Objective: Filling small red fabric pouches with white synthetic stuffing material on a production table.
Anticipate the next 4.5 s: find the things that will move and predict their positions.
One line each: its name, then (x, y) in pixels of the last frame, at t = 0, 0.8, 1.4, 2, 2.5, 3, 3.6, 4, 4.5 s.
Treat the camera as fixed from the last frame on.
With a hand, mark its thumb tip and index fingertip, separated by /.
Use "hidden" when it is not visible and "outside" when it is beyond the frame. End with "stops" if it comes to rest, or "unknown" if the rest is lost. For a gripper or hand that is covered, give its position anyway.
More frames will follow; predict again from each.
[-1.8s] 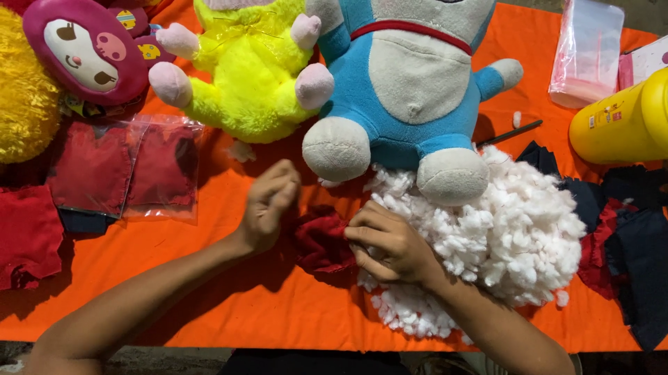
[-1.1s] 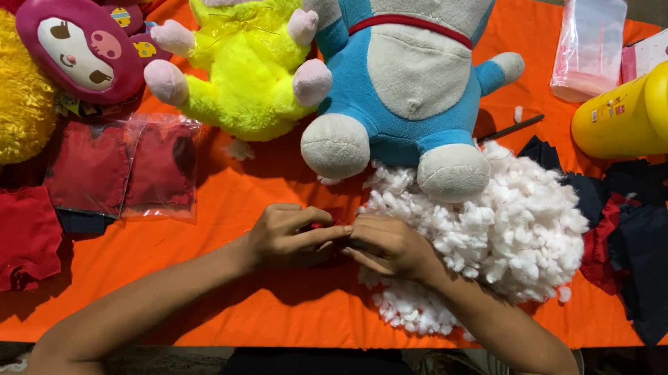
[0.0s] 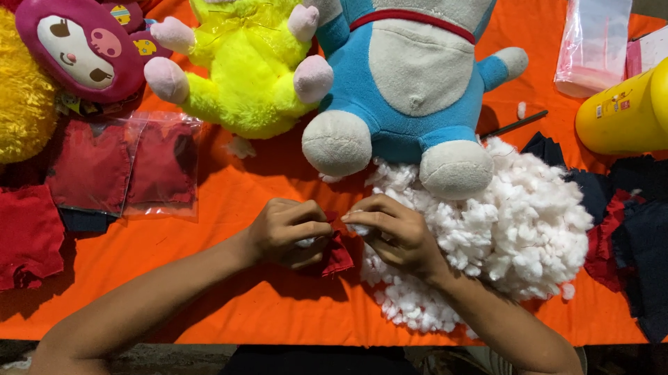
small red fabric pouch: (330, 250) (330, 253) (337, 242) (335, 245) (336, 234) (339, 243) (338, 240) (330, 233) (334, 234)
tuft of white stuffing: (358, 228) (342, 243) (351, 237) (354, 243) hidden hidden hidden (348, 220) (345, 225)
left hand: (326, 236)/(340, 232) (330, 234)/(336, 240) (337, 246)/(347, 258) (341, 260)/(343, 266) (343, 247)/(355, 240) (337, 235)/(343, 226) (326, 216)/(321, 211) (331, 227)/(324, 215) (330, 231)/(334, 216)
right hand: (359, 224)/(346, 218) (347, 245)/(345, 234) (350, 244)/(352, 239) (348, 249)/(340, 222) (345, 237)/(341, 213) (356, 238)/(352, 211) (348, 222)/(340, 218) (350, 227)/(350, 218) (346, 234)/(343, 227)

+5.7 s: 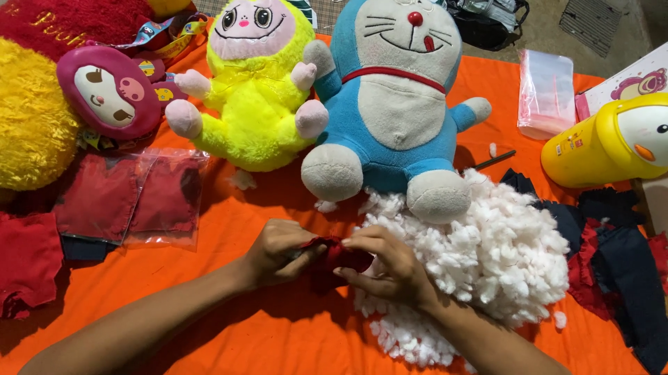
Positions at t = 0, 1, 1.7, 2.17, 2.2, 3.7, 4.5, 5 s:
small red fabric pouch: (334, 260) (336, 257) (336, 259) (338, 273) (338, 272) (316, 220) (331, 247) (322, 252)
left hand: (323, 247)/(324, 247) (328, 263)/(332, 245) (333, 255)/(339, 245) (342, 262)/(349, 252) (343, 262)/(350, 251) (299, 213)/(303, 226) (315, 234)/(322, 241) (313, 231)/(320, 235)
right hand: (341, 272)/(348, 243) (342, 271)/(355, 263) (339, 277)/(351, 266) (337, 288)/(342, 280) (337, 285)/(341, 279) (366, 249)/(363, 228) (369, 238)/(357, 243) (352, 250)/(348, 252)

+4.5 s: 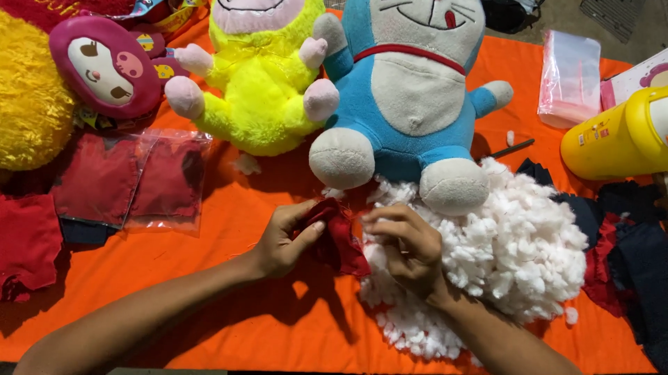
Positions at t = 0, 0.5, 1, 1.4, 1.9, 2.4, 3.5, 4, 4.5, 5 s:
tuft of white stuffing: hidden hidden hidden hidden (367, 220) (375, 237) (361, 226) (347, 236) (347, 239) (347, 242)
left hand: (321, 223)/(329, 231) (320, 220)/(326, 224) (316, 214)/(321, 220) (315, 211)/(321, 218) (316, 213)/(318, 221) (329, 223)/(328, 215) (336, 230)/(338, 230) (336, 244)/(341, 240) stops
right hand: (379, 229)/(366, 233) (360, 241)/(356, 243) (384, 228)/(359, 220) (364, 229)/(359, 222) (380, 223)/(372, 223) (356, 234)/(353, 232) (362, 233)/(368, 230) (352, 241)/(348, 235) (357, 260)/(347, 246) (351, 248)/(354, 229)

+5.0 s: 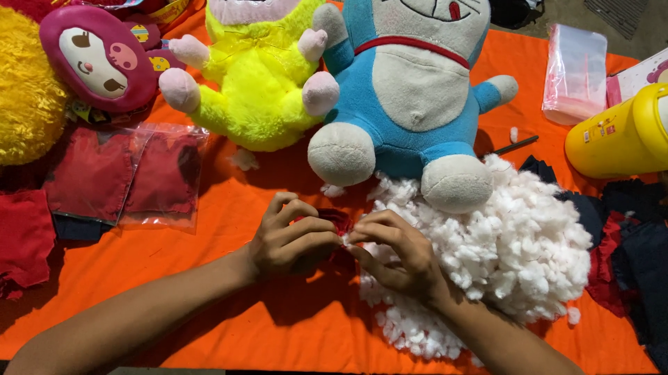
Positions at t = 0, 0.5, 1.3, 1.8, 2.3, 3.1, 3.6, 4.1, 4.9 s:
small red fabric pouch: (336, 237) (338, 261) (335, 244) (331, 249) (337, 250) (332, 257) (337, 257) stops
left hand: (336, 246)/(337, 240) (337, 256)/(337, 248) (337, 258)/(342, 221) (326, 256)/(345, 246) (328, 250)/(347, 241) (332, 250)/(349, 245) (331, 251)/(347, 245) stops
right hand: (350, 246)/(353, 226) (357, 271)/(340, 211) (347, 258)/(341, 239) (332, 259)/(344, 252) (345, 255)/(352, 253) (334, 268)/(357, 262) (338, 258)/(347, 256) (337, 265)/(334, 254) (336, 265)/(338, 256)

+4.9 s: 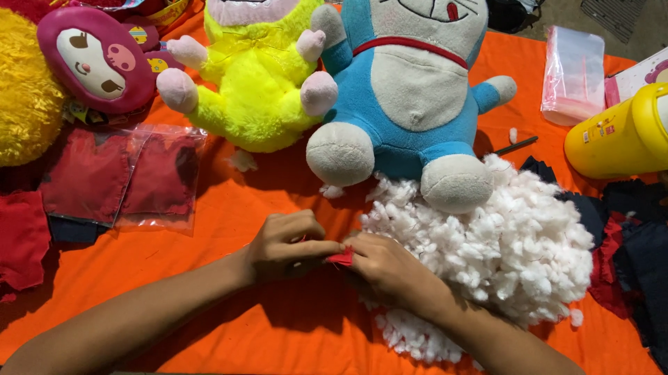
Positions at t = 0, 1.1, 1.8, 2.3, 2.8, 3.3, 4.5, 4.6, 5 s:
small red fabric pouch: (337, 256) (316, 203) (311, 205) (330, 240) (332, 238) (331, 242) (327, 231) stops
tuft of white stuffing: hidden hidden hidden hidden (366, 221) (360, 227) (363, 221) (363, 225) (355, 231)
left hand: (327, 253)/(342, 244) (322, 217)/(310, 194) (299, 208)/(285, 219) (326, 238)/(325, 238) (327, 240)/(323, 236) (334, 250)/(330, 235) (335, 238)/(321, 224) stops
right hand: (335, 267)/(338, 258) (378, 224)/(387, 203) (341, 248)/(344, 220) (350, 234)/(350, 217) (381, 221)/(375, 222) (357, 230)/(366, 235) (367, 224)/(373, 215) (360, 228)/(368, 221) (354, 236)/(352, 234)

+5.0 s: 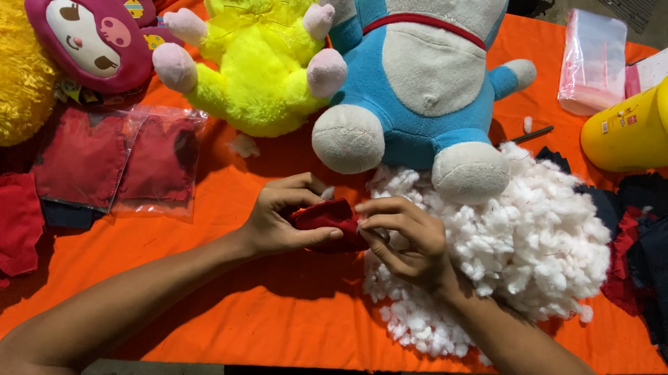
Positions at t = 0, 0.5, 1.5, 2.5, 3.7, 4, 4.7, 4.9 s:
left hand: (340, 229)/(327, 214) (343, 233)/(332, 215) (336, 223)/(338, 216) (342, 221)/(343, 214) (341, 220)/(345, 217) (341, 220)/(347, 215) (335, 212)/(337, 214) (337, 213)/(338, 218)
right hand: (362, 227)/(360, 224) (361, 225)/(360, 221) (356, 237)/(364, 208) (348, 241)/(348, 186) (361, 246)/(354, 197) (346, 259)/(352, 186) (348, 251)/(353, 184) (348, 245)/(355, 181)

